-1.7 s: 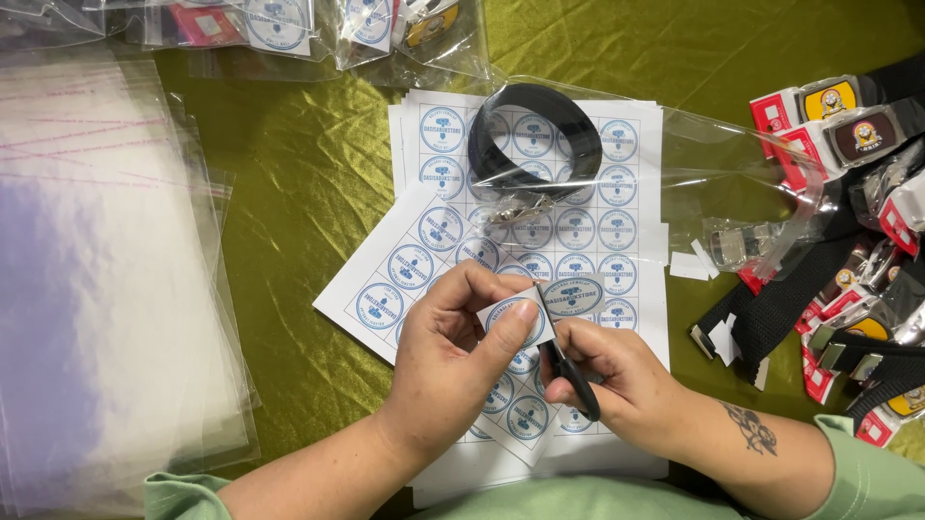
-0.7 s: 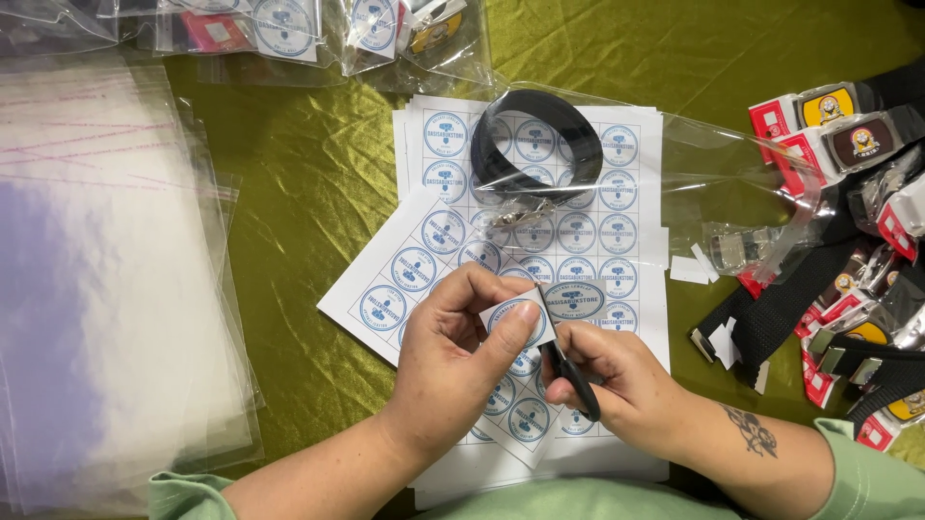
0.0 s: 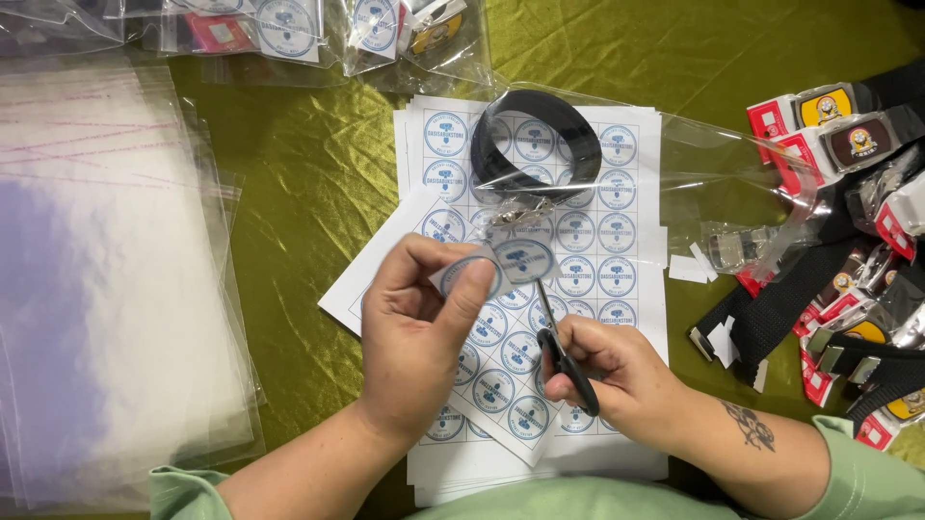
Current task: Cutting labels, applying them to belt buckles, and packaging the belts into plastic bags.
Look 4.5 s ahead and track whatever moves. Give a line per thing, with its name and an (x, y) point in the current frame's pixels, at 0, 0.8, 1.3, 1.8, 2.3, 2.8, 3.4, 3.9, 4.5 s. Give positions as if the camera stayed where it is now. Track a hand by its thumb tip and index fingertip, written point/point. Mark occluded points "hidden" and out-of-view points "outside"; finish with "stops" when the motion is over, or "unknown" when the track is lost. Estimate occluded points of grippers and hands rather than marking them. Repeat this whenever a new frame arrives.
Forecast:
black-handled scissors: (558, 347) (541, 353) (535, 356) (524, 347) stops
cut label with round blue logo: (525, 260) (545, 275) (561, 291) (577, 318) (794, 220) (669, 214) (609, 278) (589, 276) (587, 294)
small label piece with round blue logo: (470, 277) (485, 287) (501, 298) (522, 322) hidden hidden hidden hidden hidden
coiled black belt in clear plastic bag: (539, 153) (539, 153) (539, 153) (539, 153) (539, 153) (538, 161) (580, 228) stops
left hand: (482, 271)/(463, 274) (505, 281)/(509, 251) (520, 294)/(525, 257) (542, 324)/(558, 294) (510, 280)/(510, 240) (491, 249)/(462, 174) (529, 303)/(515, 227) stops
right hand: (544, 386)/(560, 379) (567, 359)/(565, 336) (573, 362)/(569, 338) (596, 327)/(599, 303) (822, 231)/(821, 236) (689, 228)/(695, 221) (632, 280)/(620, 277) (629, 275)/(611, 269) (611, 307)/(604, 271)

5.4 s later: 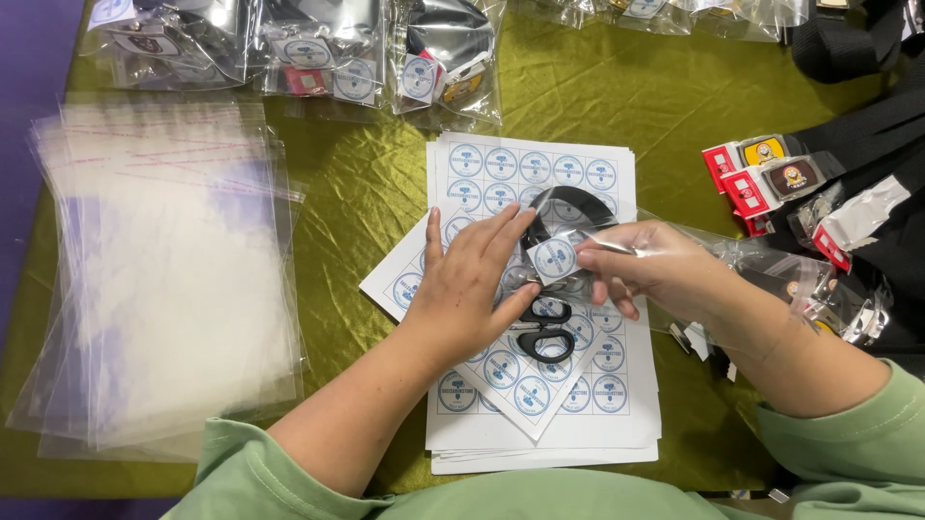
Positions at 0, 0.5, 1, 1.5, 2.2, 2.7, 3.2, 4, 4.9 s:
cut label with round blue logo: (554, 259) (543, 258) (540, 259) (538, 257) hidden hidden hidden (557, 270) (541, 241)
coiled black belt in clear plastic bag: (569, 235) (568, 238) (570, 237) (568, 239) (564, 237) (533, 201) (530, 198) (522, 222) (503, 205)
left hand: (537, 285)/(530, 215) (543, 297)/(536, 223) (539, 291)/(533, 222) (540, 292)/(536, 223) (539, 294)/(536, 226) (512, 255)/(494, 201) (510, 237)/(494, 182) (493, 214)/(460, 165) (474, 195)/(475, 171)
right hand: (580, 260)/(568, 267) (570, 262)/(563, 263) (599, 275)/(585, 250) (589, 292)/(557, 270) (570, 287)/(529, 261) (645, 229)/(609, 203) (673, 201)/(667, 188) (624, 185)/(619, 190) (593, 209)/(586, 197)

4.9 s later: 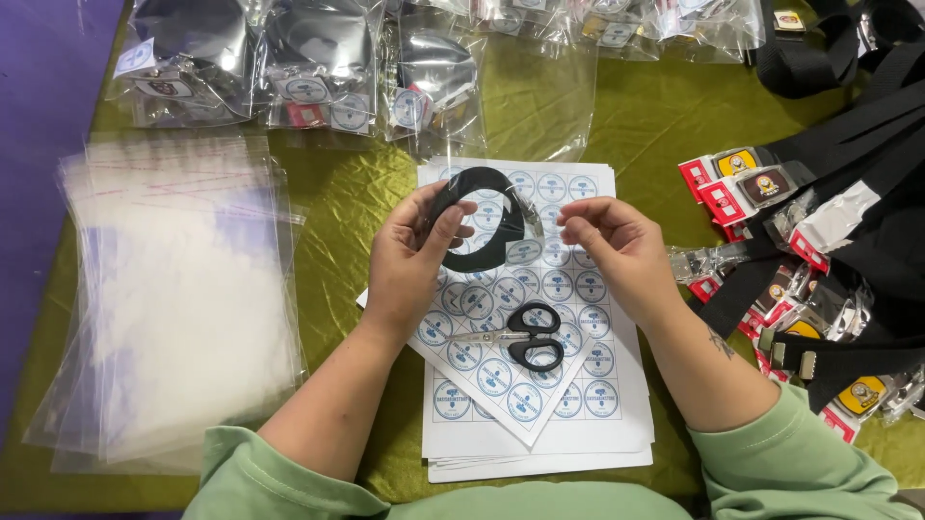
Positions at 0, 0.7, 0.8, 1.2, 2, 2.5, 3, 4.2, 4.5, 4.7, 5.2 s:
cut label with round blue logo: (523, 251) (536, 265) (539, 274) (541, 270) (536, 279) (531, 278) (532, 279) (546, 310) (560, 276) (534, 264) (520, 257)
coiled black belt in clear plastic bag: (486, 220) (499, 228) (503, 236) (504, 236) (502, 241) (499, 242) (500, 242) (508, 272) (526, 228) (512, 214) (530, 209)
left hand: (457, 210)/(458, 189) (474, 220)/(476, 199) (485, 226)/(486, 202) (455, 206)/(463, 200) (451, 206)/(440, 190) (442, 203)/(451, 194) (440, 202)/(449, 183) (442, 217)/(447, 189) (485, 233)/(509, 217) (463, 214)/(479, 200) (476, 218)/(492, 218)
right hand: (571, 221)/(565, 210) (592, 201)/(577, 187) (596, 202)/(585, 197) (600, 205)/(594, 204) (610, 205)/(641, 197) (611, 207)/(618, 204) (618, 206)/(618, 196) (635, 213)/(631, 212) (640, 193)/(640, 190) (631, 198)/(622, 194) (581, 211)/(571, 201)

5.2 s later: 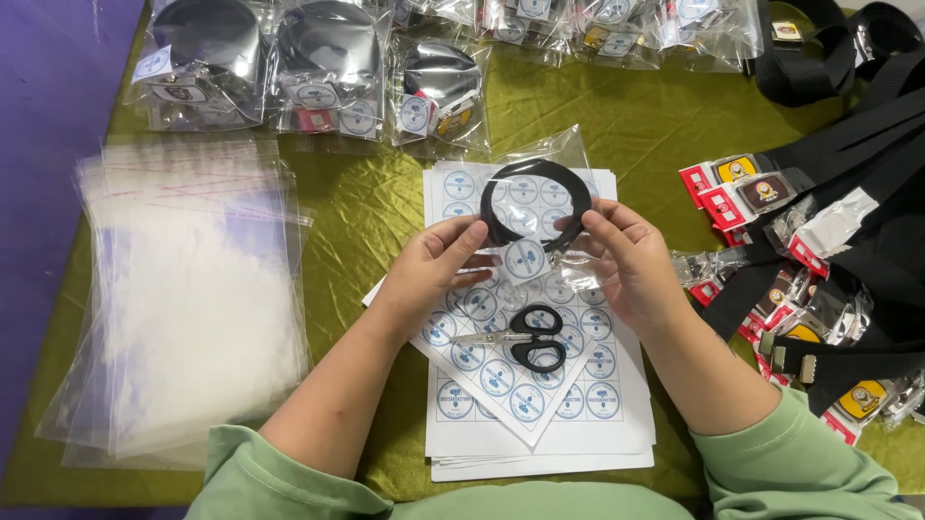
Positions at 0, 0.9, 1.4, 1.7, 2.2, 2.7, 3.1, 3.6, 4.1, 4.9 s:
cut label with round blue logo: (525, 260) (515, 255) (506, 263) (531, 228) (546, 148) (441, 46) (422, 69) stops
coiled black belt in clear plastic bag: (535, 214) (531, 212) (525, 222) (557, 193) (580, 120) (466, 30) (442, 66) (432, 62) (436, 65) (442, 69)
left hand: (482, 222)/(497, 222) (489, 228)/(484, 221) (489, 233)/(475, 222) (484, 226)/(474, 205) (492, 266)/(477, 222) (493, 267)/(480, 213) (493, 268)/(479, 214) (491, 267)/(479, 215) (490, 267)/(479, 214) (495, 267)/(475, 222)
right hand: (585, 216)/(575, 207) (564, 232)/(563, 207) (560, 233)/(556, 213) (590, 209)/(588, 199) (623, 137)/(624, 139) (506, 35)/(518, 38) (475, 55)/(486, 65) (457, 33)/outside unknown

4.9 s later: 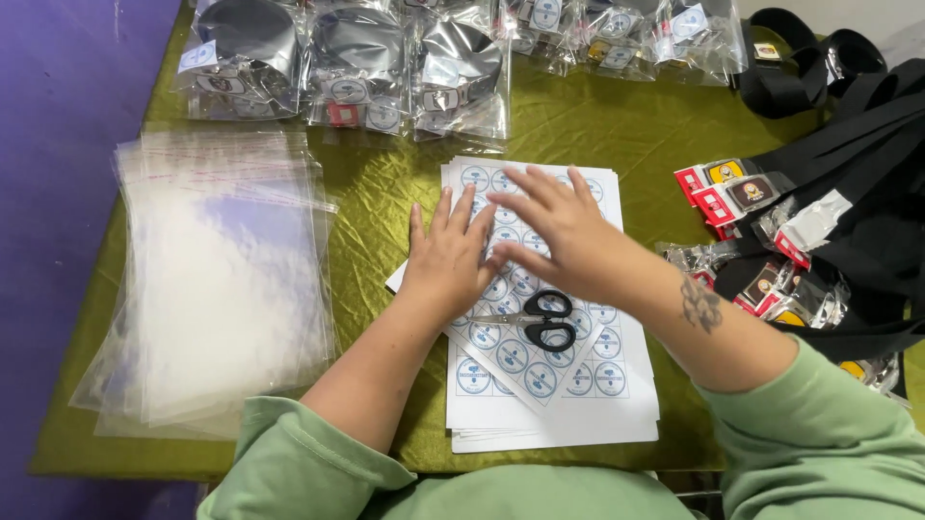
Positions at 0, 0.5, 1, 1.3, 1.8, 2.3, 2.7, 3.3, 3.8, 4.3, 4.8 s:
black belt with brown buckle and red tag: (750, 192) (742, 190) (728, 194) (689, 199) (639, 202) (623, 204) (624, 207) (581, 226) (555, 236) stops
left hand: (512, 249)/(492, 210) (546, 307)/(536, 237) (544, 304)/(534, 241) (541, 302)/(533, 241) (546, 296)/(535, 241) (541, 279)/(536, 234) (546, 270)/(546, 239) (542, 241)/(513, 198) (511, 226)/(508, 223) (498, 215)/(493, 211) (496, 214)/(490, 214)
right hand: (495, 254)/(490, 204) (713, 212)/(748, 180) (707, 213)/(732, 187) (665, 216)/(690, 183) (662, 220)/(659, 184) (628, 224)/(632, 186) (630, 229)/(634, 193) (575, 258)/(588, 206) (566, 249)/(564, 230) (578, 245)/(569, 246) (583, 254)/(574, 255)

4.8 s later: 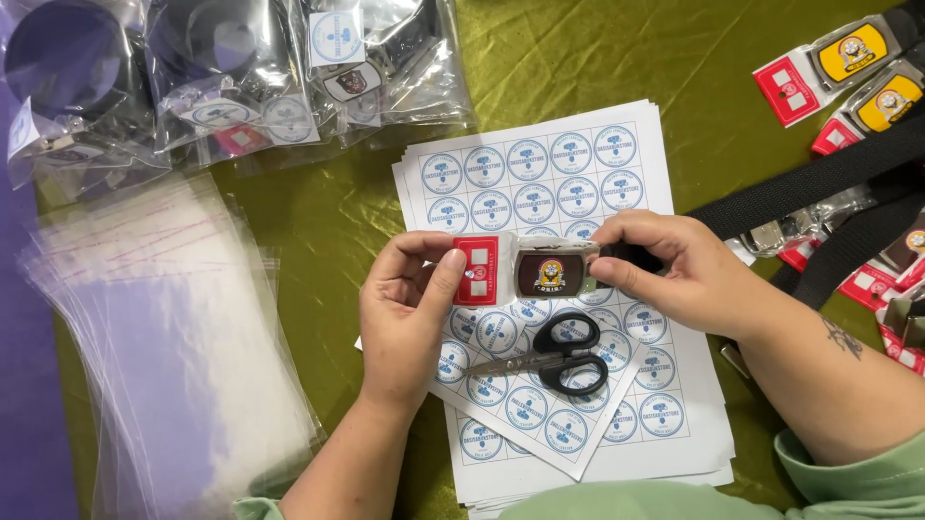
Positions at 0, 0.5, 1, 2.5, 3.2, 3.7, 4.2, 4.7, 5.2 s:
black belt with brown buckle and red tag: (549, 273) (549, 274) (550, 273) (546, 292) (541, 283) (538, 281) (552, 260) (556, 281) (548, 279)
left hand: (455, 258)/(453, 249) (480, 269)/(470, 243) (469, 276)/(465, 244) (538, 316)/(515, 261) (510, 282)/(505, 253) (498, 270)/(503, 248) (505, 281)/(505, 251) (499, 303)/(507, 229) (533, 316)/(518, 255)
right hand: (599, 268)/(589, 264) (595, 258)/(584, 262) (596, 259)/(583, 263) (580, 277)/(570, 275) (586, 279)/(579, 268) (596, 271)/(580, 264) (598, 260)/(588, 242) (606, 250)/(612, 264) (590, 261)/(599, 272)

